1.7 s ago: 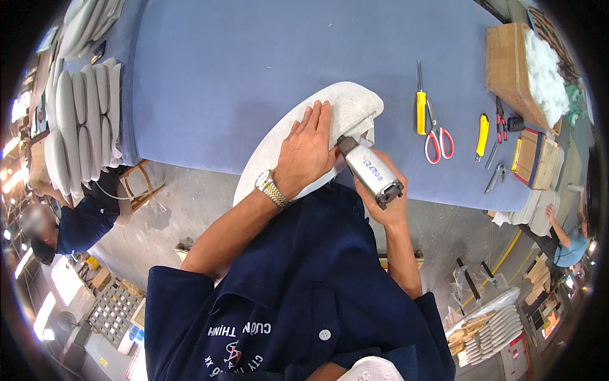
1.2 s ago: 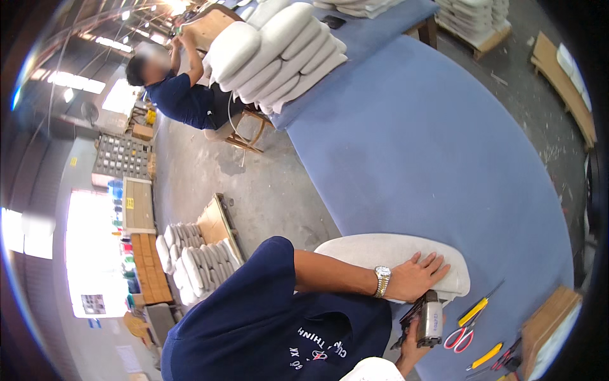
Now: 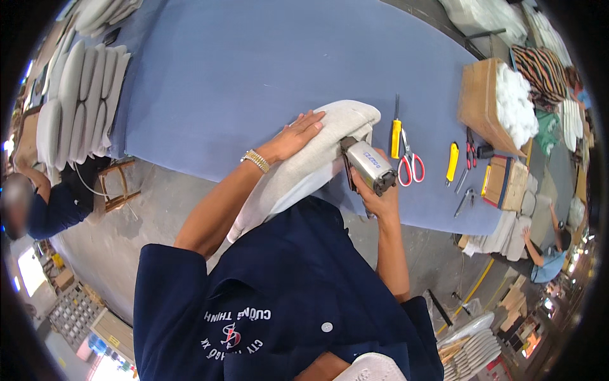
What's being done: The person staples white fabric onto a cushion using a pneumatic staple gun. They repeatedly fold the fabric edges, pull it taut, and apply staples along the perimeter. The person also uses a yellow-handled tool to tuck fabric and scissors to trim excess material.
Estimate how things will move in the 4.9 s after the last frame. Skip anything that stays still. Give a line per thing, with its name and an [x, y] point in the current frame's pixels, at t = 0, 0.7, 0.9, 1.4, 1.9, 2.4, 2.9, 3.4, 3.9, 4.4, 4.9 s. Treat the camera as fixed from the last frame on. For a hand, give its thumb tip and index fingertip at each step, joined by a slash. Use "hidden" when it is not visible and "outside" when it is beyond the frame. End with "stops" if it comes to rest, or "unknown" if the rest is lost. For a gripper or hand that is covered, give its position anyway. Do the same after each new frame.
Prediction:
light grey upholstered cushion: [304, 164] [307, 154] [307, 153] [307, 151] [300, 163] [305, 157] [309, 153] [307, 152] [306, 152] [298, 161] [294, 150]
silver pneumatic staple gun: [368, 166] [360, 181] [359, 184] [356, 184] [354, 179] [352, 178] [346, 190] [343, 192] [341, 193] [346, 187] [350, 167]
left hand: [320, 126]/[322, 114] [324, 163]/[318, 123] [322, 166]/[320, 125] [318, 163]/[321, 122] [313, 138]/[315, 110] [317, 162]/[310, 127] [312, 172]/[307, 130] [310, 171]/[308, 129] [307, 173]/[310, 130] [317, 169]/[322, 129] [307, 177]/[312, 129]
right hand: [353, 173]/[361, 155] [346, 188]/[356, 163] [346, 189]/[354, 164] [342, 192]/[350, 165] [338, 185]/[347, 161] [339, 184]/[348, 161] [335, 193]/[343, 169] [331, 197]/[341, 170] [328, 200]/[337, 172] [333, 195]/[341, 176] [335, 177]/[349, 163]

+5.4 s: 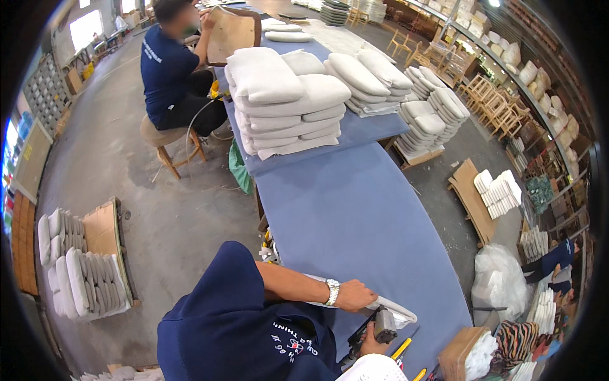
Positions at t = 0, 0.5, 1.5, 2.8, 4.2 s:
light grey upholstered cushion: [366, 301] [340, 301] [352, 308] [351, 307] [348, 303]
silver pneumatic staple gun: [383, 326] [358, 335] [344, 335] [338, 339] [343, 329]
left hand: [358, 308]/[372, 296] [368, 283]/[365, 281] [341, 311]/[360, 294] [329, 311]/[360, 300] [345, 295]/[350, 289]
right hand: [370, 324]/[377, 325] [346, 328]/[352, 332] [335, 329]/[354, 327] [329, 333]/[347, 328] [333, 326]/[354, 319]

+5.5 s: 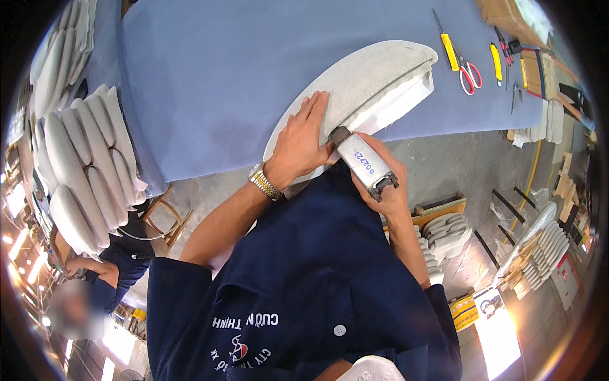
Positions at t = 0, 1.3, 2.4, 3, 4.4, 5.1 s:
light grey upholstered cushion: [348, 103] [373, 65] [366, 95] [368, 96] [363, 88] [363, 90]
silver pneumatic staple gun: [364, 163] [398, 78] [399, 148] [394, 148] [373, 150] [364, 159]
left hand: [329, 145]/[321, 93] [355, 82]/[359, 40] [317, 85]/[315, 73] [329, 94]/[328, 78] [334, 133]/[319, 86] [331, 142]/[322, 91]
right hand: [352, 171]/[357, 135] [387, 99]/[399, 79] [378, 159]/[390, 124] [375, 158]/[384, 124] [362, 156]/[365, 121] [358, 171]/[361, 130]

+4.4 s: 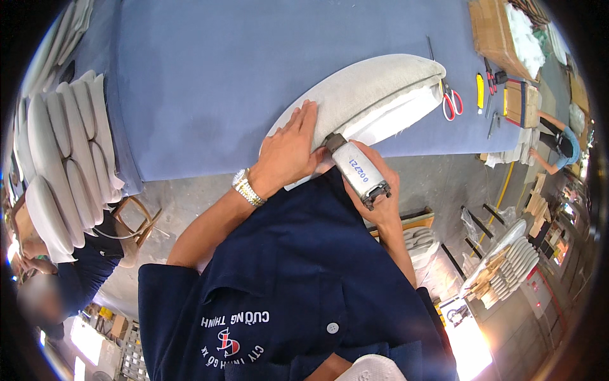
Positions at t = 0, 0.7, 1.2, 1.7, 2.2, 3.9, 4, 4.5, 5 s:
light grey upholstered cushion: [354, 110] [353, 110] [365, 107] [363, 103] [359, 102] [343, 83] [350, 82] [351, 79] [341, 75]
silver pneumatic staple gun: [358, 170] [348, 179] [334, 177] [324, 164] [321, 168] [351, 140] [349, 152] [333, 168] [312, 157]
left hand: [320, 150]/[311, 102] [315, 157]/[314, 107] [315, 147]/[315, 105] [316, 153]/[318, 98] [298, 156]/[294, 109] [319, 151]/[300, 104] [327, 151]/[302, 109] [308, 158]/[288, 114] [289, 153]/[279, 107]
right hand: [346, 176]/[353, 143] [341, 189]/[348, 150] [327, 190]/[341, 153] [315, 180]/[328, 147] [315, 186]/[332, 145] [342, 157]/[343, 123] [336, 171]/[337, 134] [328, 180]/[329, 144] [308, 171]/[311, 137]

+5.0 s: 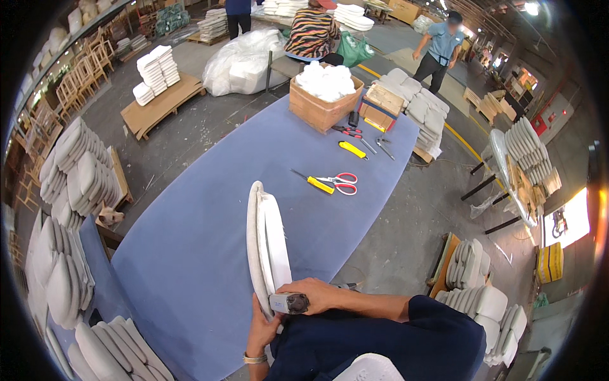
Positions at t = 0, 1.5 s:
silver pneumatic staple gun: [288, 303] [309, 298]
left hand: [281, 313]/[254, 292] [297, 305]/[259, 292]
right hand: [294, 312]/[277, 293] [310, 308]/[292, 290]

